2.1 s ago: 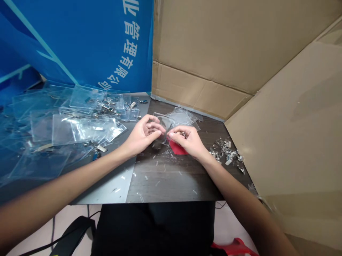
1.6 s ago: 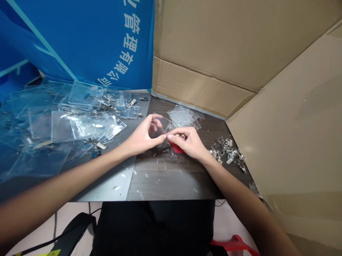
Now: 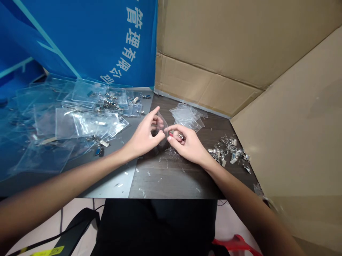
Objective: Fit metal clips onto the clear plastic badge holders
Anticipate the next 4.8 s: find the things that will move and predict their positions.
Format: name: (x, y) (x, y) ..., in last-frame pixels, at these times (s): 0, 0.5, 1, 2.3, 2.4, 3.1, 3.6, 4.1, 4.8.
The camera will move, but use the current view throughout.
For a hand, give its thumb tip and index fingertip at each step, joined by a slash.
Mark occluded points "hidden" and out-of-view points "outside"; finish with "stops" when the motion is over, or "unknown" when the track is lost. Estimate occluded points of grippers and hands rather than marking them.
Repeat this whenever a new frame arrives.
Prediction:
clear plastic badge holder: (160, 129) (162, 132) (163, 134) (164, 130) (164, 130) (156, 117) hidden hidden hidden
metal badge clip: (179, 137) (179, 146) (171, 138) (174, 139) (174, 138) (167, 127) hidden hidden hidden
left hand: (164, 134)/(161, 107) (165, 131)/(163, 116) (169, 136)/(168, 118) (173, 136)/(166, 109) (174, 135)/(167, 109) (167, 130)/(162, 104) unknown
right hand: (169, 139)/(166, 136) (169, 131)/(167, 139) (166, 139)/(170, 146) (169, 143)/(163, 126) (169, 141)/(162, 126) (174, 135)/(169, 117) (223, 139)/(223, 135) (219, 129)/(215, 128) (187, 123)/(184, 120)

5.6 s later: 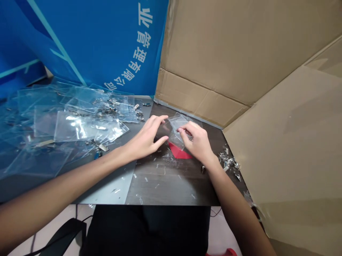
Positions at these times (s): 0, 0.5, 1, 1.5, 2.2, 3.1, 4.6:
clear plastic badge holder: (177, 128) (166, 129) (165, 136) (162, 128) (159, 135) (162, 135) (161, 130)
left hand: (165, 136)/(169, 120) (163, 131)/(161, 129) (172, 145)/(170, 126) (159, 135)/(162, 111) (161, 133)/(163, 117) (165, 136)/(162, 123) (171, 140)/(162, 114)
right hand: (180, 128)/(178, 133) (170, 135)/(170, 139) (168, 138)/(169, 147) (170, 142)/(165, 136) (167, 142)/(167, 139) (169, 139)/(169, 135) (165, 146)/(169, 138)

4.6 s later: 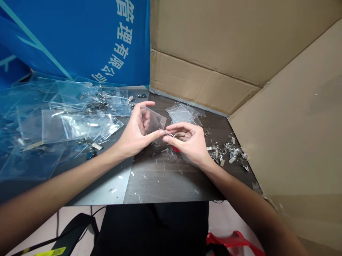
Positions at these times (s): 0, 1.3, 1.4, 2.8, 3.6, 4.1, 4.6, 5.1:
clear plastic badge holder: hidden hidden hidden (161, 127) (163, 132) (161, 138) (161, 129) (161, 135)
metal badge clip: hidden (203, 125) (199, 119) hidden (186, 140) (179, 137) (178, 136) (173, 135)
left hand: (168, 134)/(155, 105) (112, 80)/(90, 70) (117, 86)/(104, 72) (167, 130)/(157, 117) (170, 131)/(162, 135) (169, 137)/(161, 127) (164, 130)/(155, 117) (167, 134)/(159, 117)
right hand: (160, 141)/(166, 132) (209, 128)/(204, 128) (203, 122)/(198, 120) (166, 131)/(167, 139) (172, 130)/(170, 132) (169, 133)/(166, 129) (174, 123)/(178, 124) (166, 131)/(167, 132)

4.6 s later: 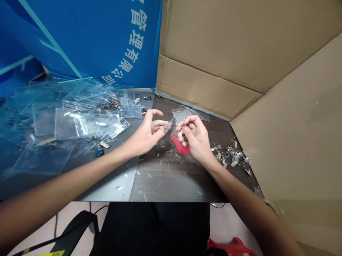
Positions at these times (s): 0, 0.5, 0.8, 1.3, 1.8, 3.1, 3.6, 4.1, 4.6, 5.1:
metal badge clip: (184, 137) (179, 136) (176, 135) (170, 134) (176, 138) (180, 134) hidden hidden hidden hidden
left hand: (170, 131)/(162, 118) (173, 135)/(166, 118) (173, 133)/(161, 116) (171, 132)/(159, 112) (173, 139)/(162, 109) (176, 136)/(159, 111) unknown
right hand: (181, 124)/(184, 126) (173, 132)/(173, 133) (170, 136)/(172, 136) (170, 139)/(169, 133) (169, 147)/(170, 132) (171, 139)/(174, 134) (209, 152)/(205, 144) (210, 135)/(208, 136) (184, 126)/(185, 118) (181, 134)/(182, 125)

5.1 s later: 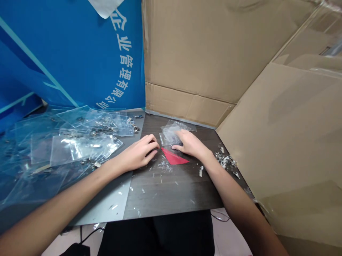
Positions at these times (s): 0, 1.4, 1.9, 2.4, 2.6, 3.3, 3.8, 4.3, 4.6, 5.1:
clear plastic badge holder: (171, 134) (154, 144) (152, 143) (156, 148) (155, 147) (157, 150) (156, 148) stops
metal badge clip: hidden (169, 145) (167, 146) hidden hidden hidden (163, 150) (164, 146) (164, 147) (168, 148)
right hand: (172, 146)/(173, 138) (168, 150)/(160, 137) (162, 148)/(162, 141) (162, 148)/(160, 145) (161, 150)/(161, 148) (165, 152)/(161, 152) (160, 152)/(160, 149) (161, 150)/(161, 143) (161, 150)/(162, 145) (159, 153)/(165, 149)

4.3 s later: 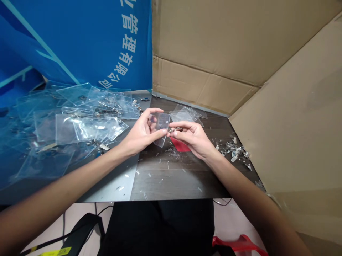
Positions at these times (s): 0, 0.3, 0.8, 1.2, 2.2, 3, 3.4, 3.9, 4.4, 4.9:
clear plastic badge holder: hidden hidden hidden hidden (182, 117) (179, 119) (177, 123) (168, 133) (166, 129) (175, 128)
left hand: (169, 131)/(162, 113) (169, 132)/(161, 114) (173, 136)/(164, 116) (171, 130)/(161, 110) (114, 88)/(98, 72) (167, 142)/(168, 143) (168, 138)/(169, 138) (171, 131)/(170, 124) (171, 136)/(169, 120) (166, 126)/(169, 133)
right hand: (170, 135)/(170, 127) (170, 135)/(170, 129) (167, 138)/(174, 134) (172, 139)/(175, 131) (194, 122)/(190, 124) (185, 122)/(181, 115) (182, 126)/(182, 128) (173, 130)/(165, 130) (173, 132)/(168, 130) (179, 126)/(176, 132)

